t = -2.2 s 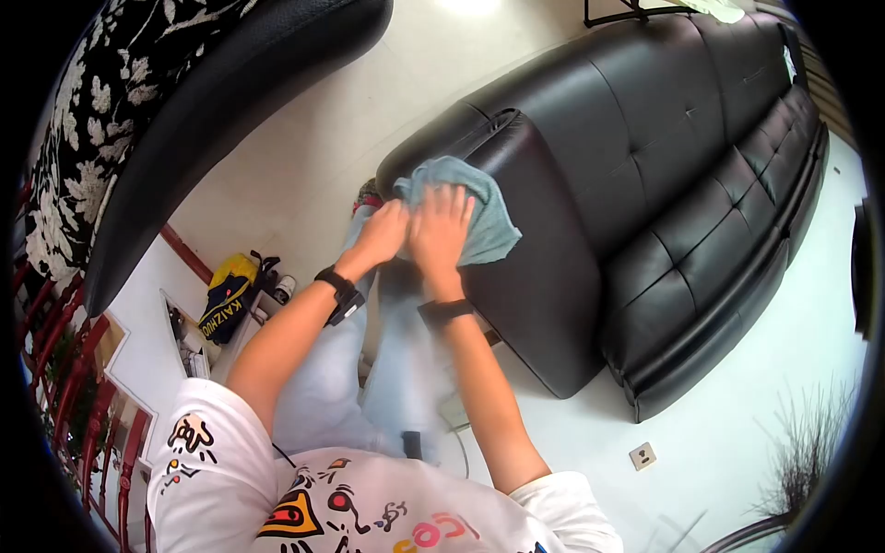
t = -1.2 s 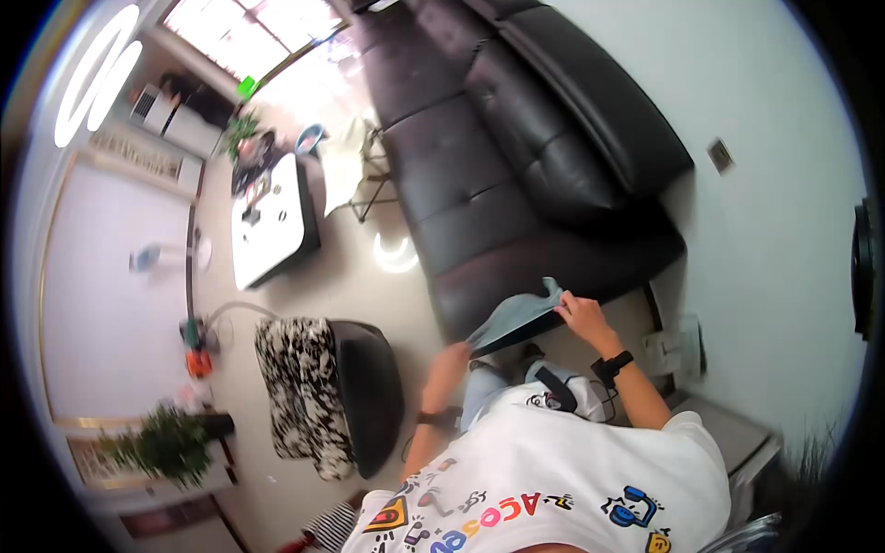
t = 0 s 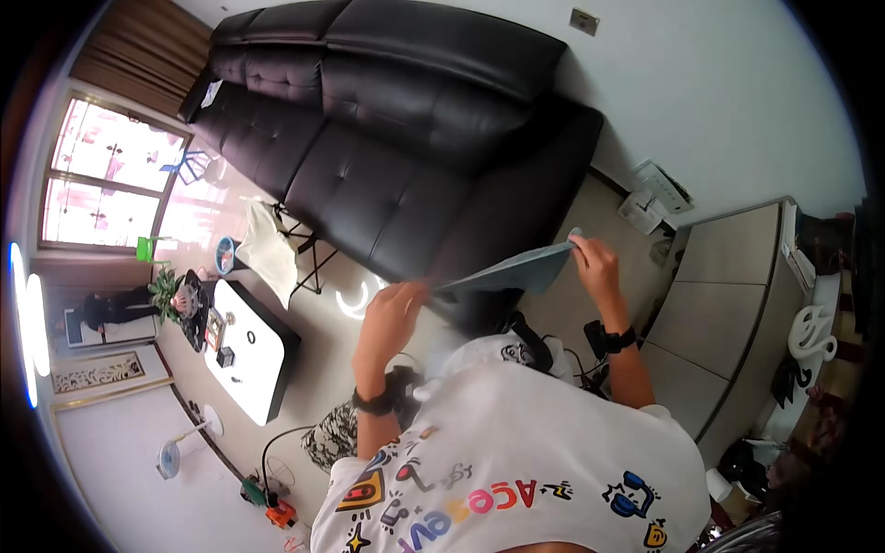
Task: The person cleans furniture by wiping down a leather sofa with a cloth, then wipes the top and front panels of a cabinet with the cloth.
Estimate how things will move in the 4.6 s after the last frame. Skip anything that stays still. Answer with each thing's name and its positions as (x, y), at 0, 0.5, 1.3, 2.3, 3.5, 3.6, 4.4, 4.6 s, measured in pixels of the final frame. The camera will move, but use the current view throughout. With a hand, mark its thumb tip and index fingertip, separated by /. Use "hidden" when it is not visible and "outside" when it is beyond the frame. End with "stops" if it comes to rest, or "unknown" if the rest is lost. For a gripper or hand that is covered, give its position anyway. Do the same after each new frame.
blue-green cleaning cloth: (514, 270) (431, 213) (494, 188) (280, 151) (281, 121) (282, 120) (388, 57) (436, 43)
left hand: (422, 296)/(424, 288) (409, 205)/(412, 198) (456, 213)/(478, 201) (227, 148)/(234, 131) (240, 104)/(241, 92) (245, 100)/(247, 93) (341, 46)/(342, 37) (400, 39)/(397, 21)
right hand: (575, 245)/(574, 235) (520, 232)/(525, 217) (464, 226)/(488, 206) (333, 201)/(336, 194) (343, 144)/(351, 146) (342, 140)/(348, 140) (462, 66)/(473, 57) (490, 56)/(505, 46)

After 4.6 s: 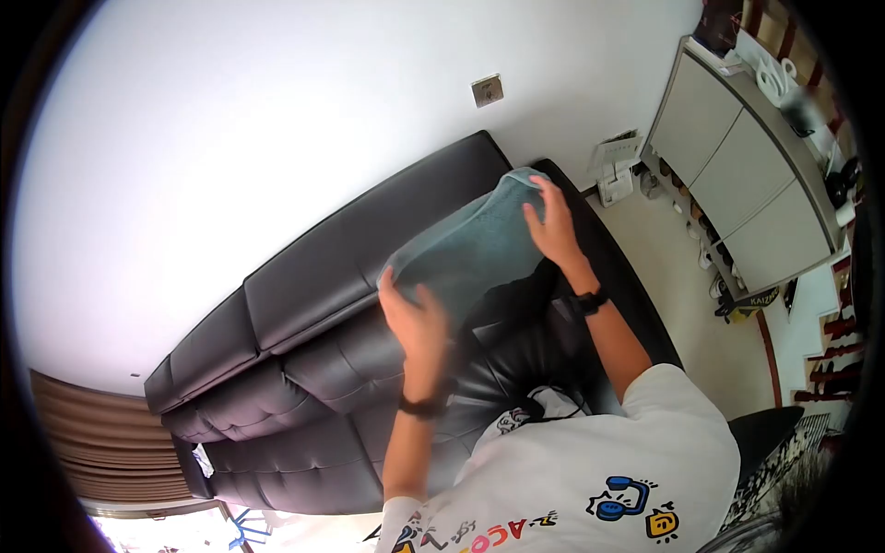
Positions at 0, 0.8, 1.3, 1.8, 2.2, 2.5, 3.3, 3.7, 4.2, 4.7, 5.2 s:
blue-green cleaning cloth: (467, 249) (446, 207) (453, 215) (472, 199) (475, 207) (477, 183) (281, 289) (278, 287) (285, 320) (389, 250) (428, 214)
left hand: (419, 287)/(386, 268) (429, 221)/(407, 211) (443, 222)/(414, 211) (462, 175)/(441, 162) (458, 162)/(447, 153) (461, 163)/(444, 153) (264, 272)/(251, 271) (260, 279)/(248, 276) (276, 335)/(260, 330) (381, 263)/(364, 244) (418, 204)/(404, 189)
right hand: (528, 205)/(534, 178) (466, 196)/(471, 175) (472, 208)/(473, 185) (478, 165)/(488, 151) (476, 152)/(480, 138) (474, 160)/(478, 142) (279, 279)/(278, 256) (275, 283)/(274, 260) (288, 334)/(273, 310) (405, 264)/(403, 228) (431, 198)/(444, 173)

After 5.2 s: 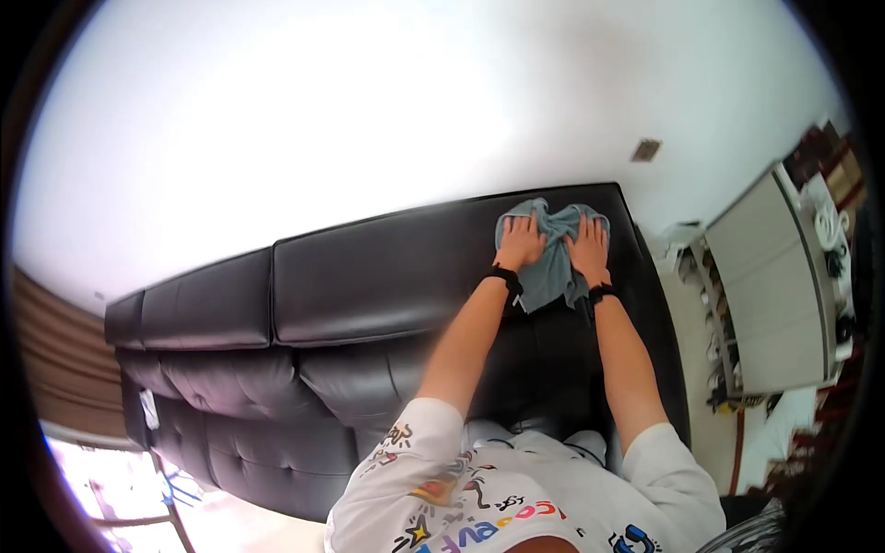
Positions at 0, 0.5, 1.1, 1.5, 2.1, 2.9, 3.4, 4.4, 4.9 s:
blue-green cleaning cloth: (552, 250) (428, 245) (413, 299) (557, 281) (602, 255) (608, 285) (684, 379) (593, 336) (495, 357)
left hand: (544, 236)/(530, 211) (400, 236)/(378, 226) (383, 313)/(360, 293) (511, 309)/(509, 279) (589, 270)/(580, 247) (592, 311)/(588, 285) (627, 407)/(632, 398) (562, 346)/(552, 325) (456, 360)/(439, 342)
right hand: (564, 236)/(584, 215) (447, 256)/(460, 235) (436, 319)/(438, 288) (591, 264)/(607, 254) (627, 234)/(639, 235) (634, 286)/(644, 266) (729, 336)/(732, 329) (621, 339)/(626, 315) (535, 354)/(534, 330)

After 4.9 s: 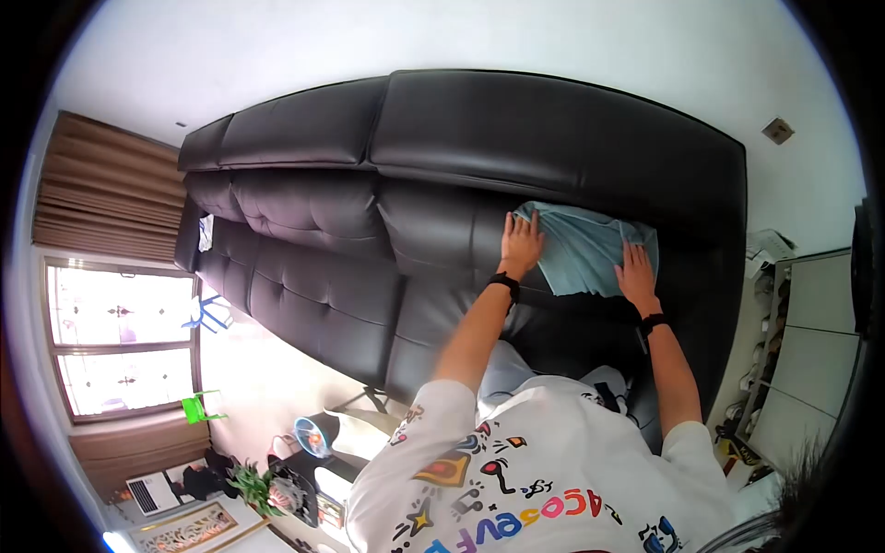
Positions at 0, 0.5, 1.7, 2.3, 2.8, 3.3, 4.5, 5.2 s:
blue-green cleaning cloth: (581, 249) (439, 216) (630, 254) (707, 271) (704, 356) (686, 276) (493, 242) (440, 274)
left hand: (543, 236)/(534, 211) (401, 202)/(391, 188) (613, 263)/(616, 236) (683, 272)/(683, 244) (647, 346)/(648, 339) (667, 270)/(664, 250) (472, 238)/(451, 218) (431, 279)/(422, 278)
right hand: (618, 266)/(627, 240) (459, 225)/(467, 197) (649, 262)/(653, 244) (734, 286)/(740, 284) (755, 368)/(755, 367) (704, 282)/(714, 264) (509, 241)/(511, 213) (443, 290)/(433, 280)

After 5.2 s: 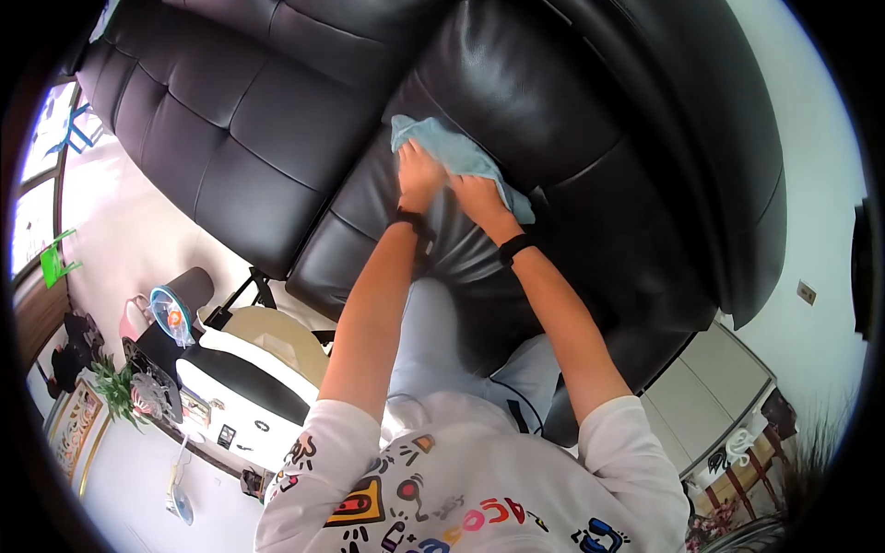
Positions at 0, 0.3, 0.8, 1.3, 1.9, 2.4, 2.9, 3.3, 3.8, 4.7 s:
blue-green cleaning cloth: (456, 155) (511, 178) (599, 179) (595, 257) (562, 277) (671, 309) (606, 292) (537, 308) (619, 496) outside
left hand: (436, 155)/(415, 143) (487, 205)/(478, 201) (582, 189)/(589, 150) (553, 257)/(582, 232) (527, 283)/(557, 275) (675, 304)/(698, 296) (590, 302)/(612, 302) (494, 314)/(490, 299) (565, 511)/(579, 507) outside
right hand: (454, 183)/(443, 161) (516, 203)/(505, 177) (603, 217)/(619, 188) (602, 279)/(620, 262) (575, 295)/(596, 286) (684, 319)/(691, 330) (601, 292)/(601, 295) (533, 319)/(538, 308) (614, 502)/(621, 501) outside

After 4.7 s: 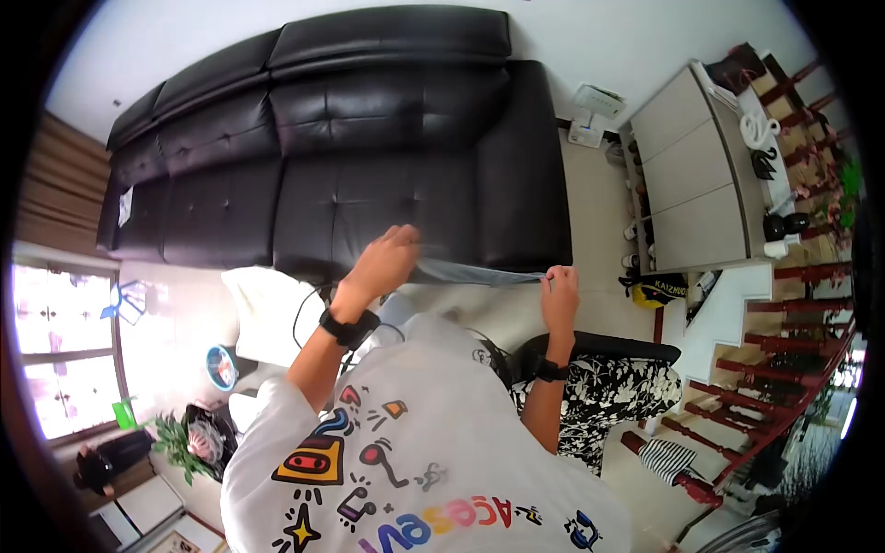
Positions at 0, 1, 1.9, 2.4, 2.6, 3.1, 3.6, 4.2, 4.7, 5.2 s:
blue-green cleaning cloth: (473, 272) (453, 297) (415, 286) (425, 256) (430, 252) (437, 228) (437, 178) (361, 169) (307, 210) (343, 195)
left hand: (413, 256)/(414, 255) (395, 273)/(384, 272) (362, 293)/(360, 294) (373, 268)/(376, 271) (379, 265)/(386, 265) (415, 235)/(411, 223) (431, 168)/(425, 155) (345, 162)/(339, 153) (289, 218)/(276, 217) (335, 201)/(323, 194)
right hand: (545, 277)/(551, 279) (517, 320)/(522, 315) (477, 312)/(480, 313) (477, 277)/(475, 276) (479, 262)/(478, 259) (449, 234)/(461, 223) (452, 168)/(464, 159) (373, 159)/(383, 149) (305, 209)/(304, 199) (353, 189)/(346, 180)

